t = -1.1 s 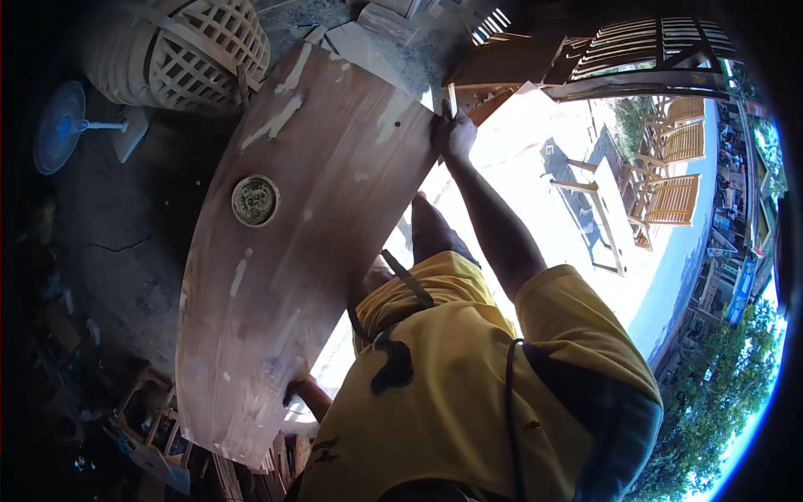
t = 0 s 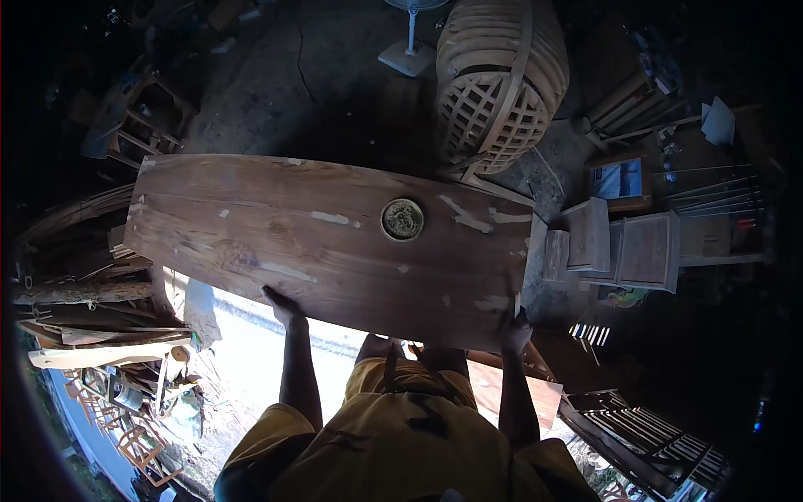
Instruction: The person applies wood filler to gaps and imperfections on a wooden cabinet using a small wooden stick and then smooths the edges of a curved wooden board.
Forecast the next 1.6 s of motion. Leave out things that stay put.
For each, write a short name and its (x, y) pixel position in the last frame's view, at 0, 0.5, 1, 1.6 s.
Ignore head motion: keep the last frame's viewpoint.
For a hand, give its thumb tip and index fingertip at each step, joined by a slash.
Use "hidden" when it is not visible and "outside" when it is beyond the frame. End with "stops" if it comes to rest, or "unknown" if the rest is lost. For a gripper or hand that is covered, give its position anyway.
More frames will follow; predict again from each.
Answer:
large curved wooden board: (339, 245) (336, 243) (341, 248) (355, 212)
round container of wood filler: (403, 220) (404, 231) (402, 242) (403, 201)
small wooden stick: (517, 305) (520, 308) (522, 308) (530, 244)
left hand: (261, 290)/(266, 287) (262, 298)/(270, 294) (259, 302)/(268, 295) (270, 280)/(276, 274)
right hand: (508, 308)/(516, 305) (515, 309)/(519, 305) (519, 304)/(523, 300) (530, 244)/(533, 238)

